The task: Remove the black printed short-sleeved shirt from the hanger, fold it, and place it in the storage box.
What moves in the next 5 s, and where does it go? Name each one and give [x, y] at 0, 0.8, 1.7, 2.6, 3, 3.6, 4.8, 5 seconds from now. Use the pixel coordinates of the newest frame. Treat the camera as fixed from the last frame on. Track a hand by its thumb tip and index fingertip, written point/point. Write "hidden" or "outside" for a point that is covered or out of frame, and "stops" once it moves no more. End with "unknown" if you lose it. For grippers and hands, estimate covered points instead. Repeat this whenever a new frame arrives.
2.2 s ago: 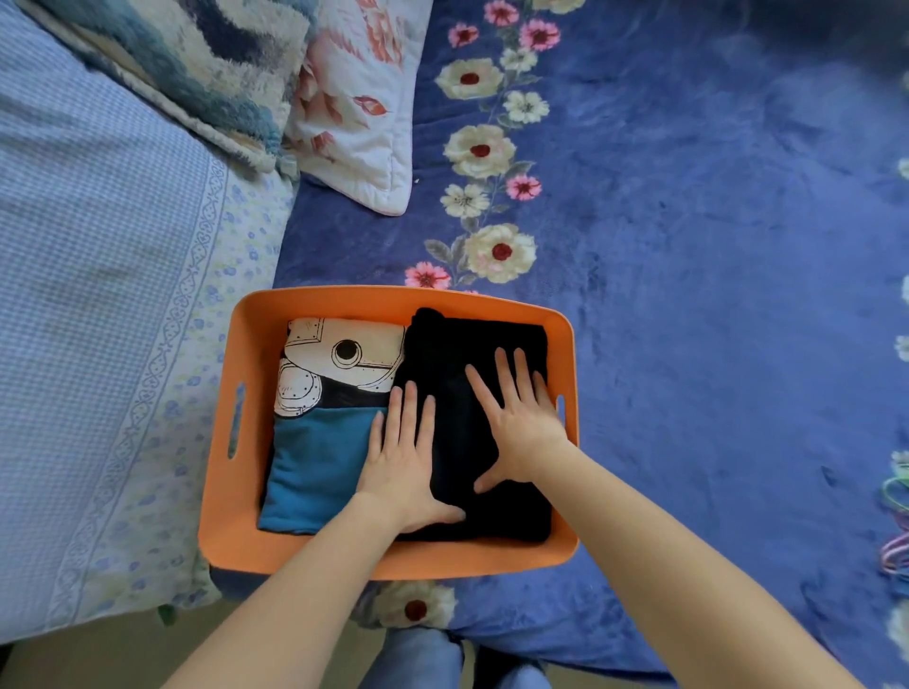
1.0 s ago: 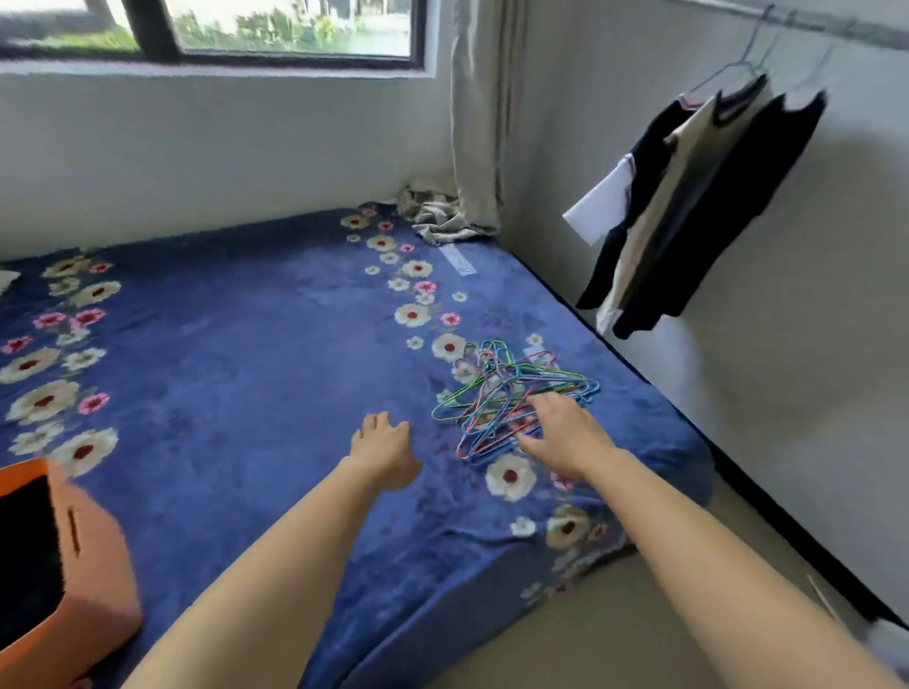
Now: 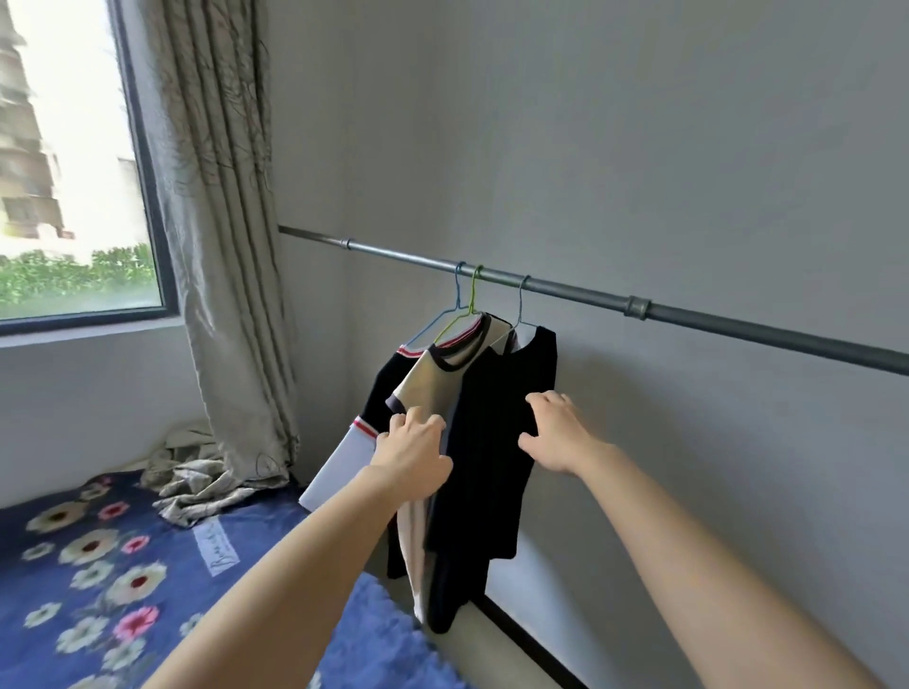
black printed short-sleeved shirt: [486, 455] [499, 422] [387, 494] hidden outside outside outside outside
pale teal wire hanger: [517, 330] [520, 324] [372, 350] hidden outside outside outside outside
left hand: [440, 455]/[440, 425] [480, 352]/[485, 357] [249, 406]/[248, 415] unknown
right hand: [520, 433]/[526, 400] [510, 325]/[507, 324] [338, 356]/[338, 346] unknown

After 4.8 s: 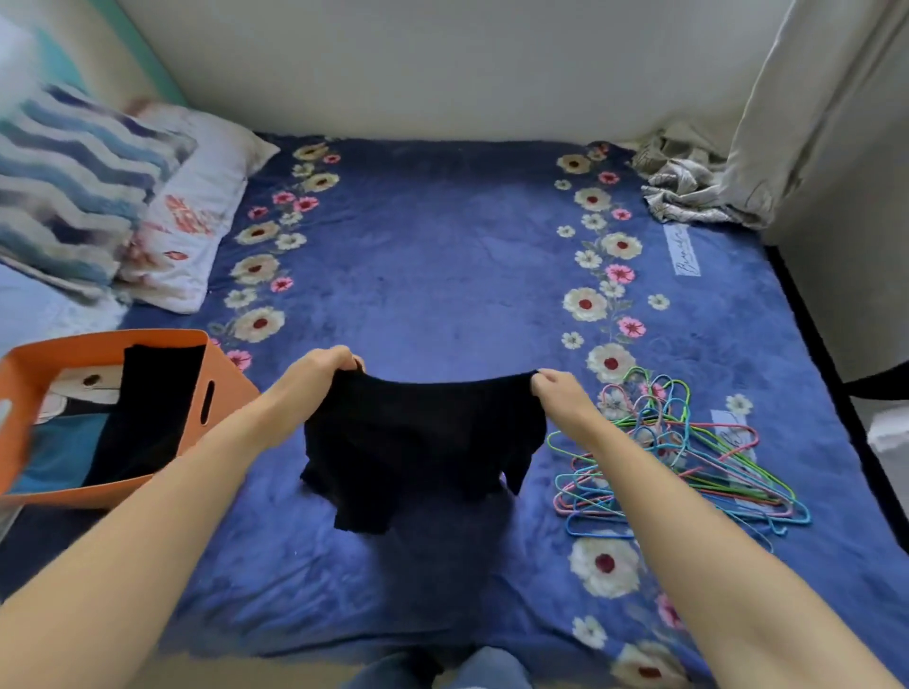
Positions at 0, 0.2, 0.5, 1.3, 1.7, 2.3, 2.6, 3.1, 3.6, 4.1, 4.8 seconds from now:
black printed short-sleeved shirt: [419, 433] [394, 388] [357, 337] [429, 224] [419, 225] [415, 405] [418, 405] [417, 416] [418, 424] stops
left hand: [356, 368]/[345, 391] [306, 289]/[296, 318] [158, 258]/[239, 265] [300, 158]/[320, 163] [272, 217]/[270, 201] [304, 528]/[297, 489] [322, 564]/[348, 509] [355, 559]/[364, 542] [508, 567]/[525, 508] [530, 575]/[540, 531] [486, 498]/[487, 501]
right hand: [530, 383]/[540, 392] [518, 313]/[545, 344] [585, 292]/[582, 276] [620, 164]/[597, 161] [598, 244]/[587, 210] [529, 527]/[534, 494] [461, 532]/[464, 485] [511, 513]/[504, 501] [573, 460]/[574, 468] [590, 468]/[596, 459] [524, 486]/[527, 458]

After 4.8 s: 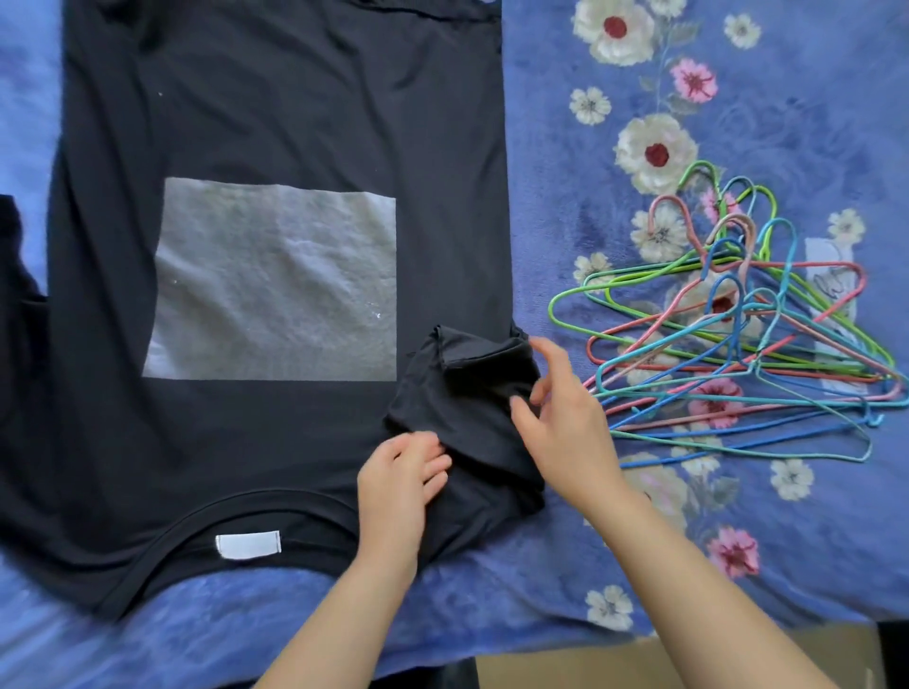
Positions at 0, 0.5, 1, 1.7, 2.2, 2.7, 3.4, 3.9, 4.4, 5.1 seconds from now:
black printed short-sleeved shirt: [284, 291] [285, 292] [282, 288] [309, 284] [284, 274] [253, 265] [271, 267] [280, 278] [282, 305] [289, 319]
left hand: [441, 435]/[442, 436] [366, 424]/[369, 428] [358, 444]/[357, 433] [185, 448]/[177, 413] outside [107, 434]/[78, 415] outside [21, 519]/[15, 537] outside [173, 194]/[151, 158]
right hand: [514, 402]/[520, 347] [467, 326]/[475, 292] [499, 504]/[507, 477] [395, 416]/[423, 354] [169, 481]/[167, 417] [191, 396]/[173, 384] [236, 412]/[239, 398] [463, 466]/[490, 529] [495, 514]/[508, 525] [418, 208]/[455, 198]

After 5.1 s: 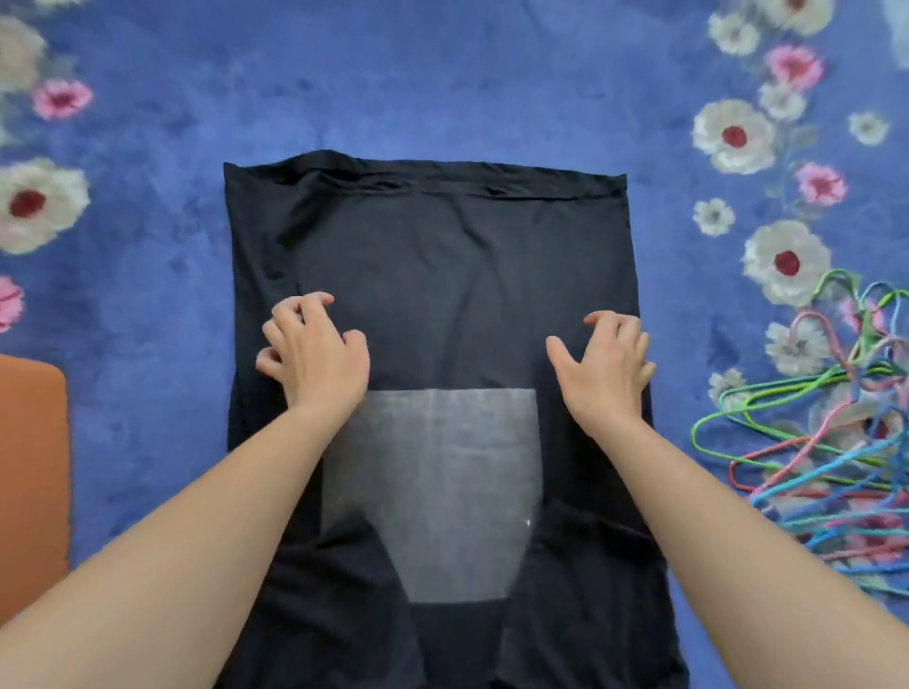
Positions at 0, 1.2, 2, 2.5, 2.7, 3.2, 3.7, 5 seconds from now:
black printed short-sleeved shirt: [438, 440] [437, 382] [434, 442] [439, 431] [440, 436] [444, 521] [451, 415] [445, 399]
left hand: [343, 331]/[323, 299] [330, 244]/[307, 201] outside/[377, 596] outside/[311, 646] outside/[308, 687] outside [289, 280]/[295, 261] [238, 530]/[225, 589]
right hand: [557, 334]/[589, 319] [500, 255]/[510, 210] [564, 654]/[555, 561] outside/[549, 618] [618, 648]/[564, 620] [658, 669]/[645, 659] [595, 289]/[588, 287] [648, 505]/[653, 524]

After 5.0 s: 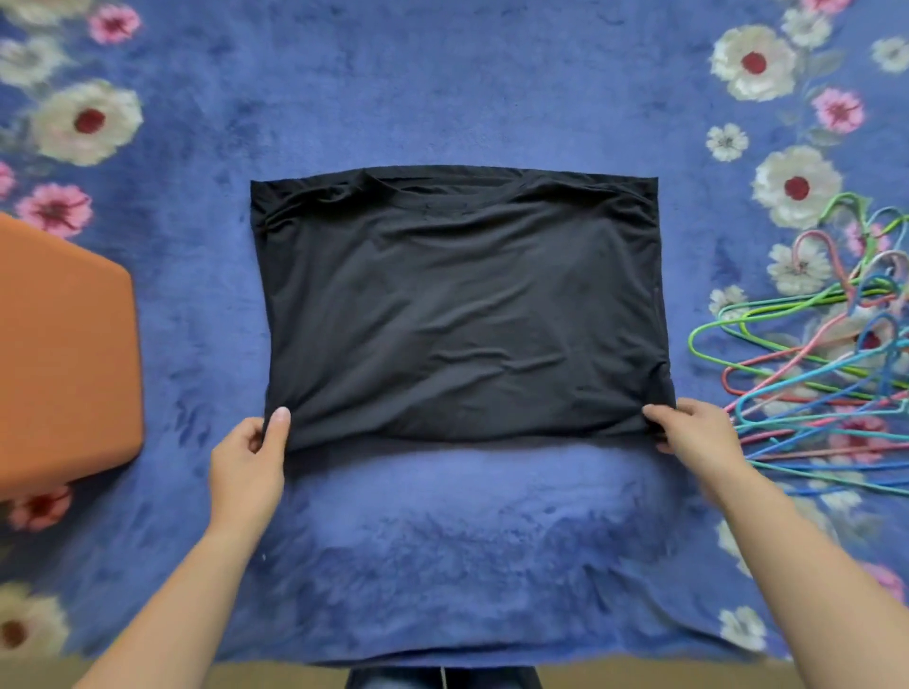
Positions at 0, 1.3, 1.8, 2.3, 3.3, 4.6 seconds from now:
black printed short-sleeved shirt: [462, 313] [448, 391] [453, 395] [452, 395] [443, 394] [344, 394]
left hand: [281, 408]/[270, 455] [356, 250]/[349, 237] [294, 419]/[262, 382] [329, 491]/[283, 460] [611, 518]/[645, 468] [253, 479]/[251, 499]
right hand: [647, 410]/[651, 427] [546, 249]/[550, 243] [592, 310]/[630, 274] [609, 498]/[625, 458] [615, 320]/[626, 308] [403, 491]/[421, 495]

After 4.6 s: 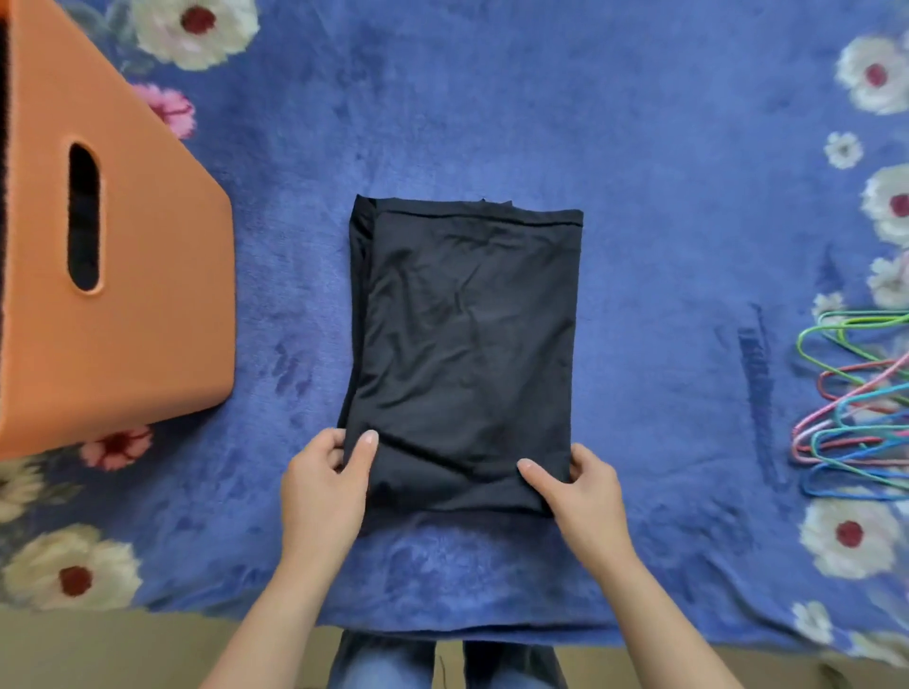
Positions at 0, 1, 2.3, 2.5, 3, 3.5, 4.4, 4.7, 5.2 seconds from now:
black printed short-sleeved shirt: [466, 355] [458, 355] [473, 346] [465, 324] [459, 318] [459, 323] [128, 411] hidden outside
left hand: [370, 433]/[366, 453] [441, 357]/[421, 302] [334, 328]/[372, 376] [321, 270]/[345, 288] [340, 294]/[351, 330] [397, 301]/[368, 260] unknown
right hand: [519, 461]/[534, 467] [490, 321]/[510, 272] [616, 373]/[596, 359] [561, 290]/[566, 298] [562, 278]/[564, 301] [520, 296]/[528, 253] [557, 283]/[433, 181] outside outside

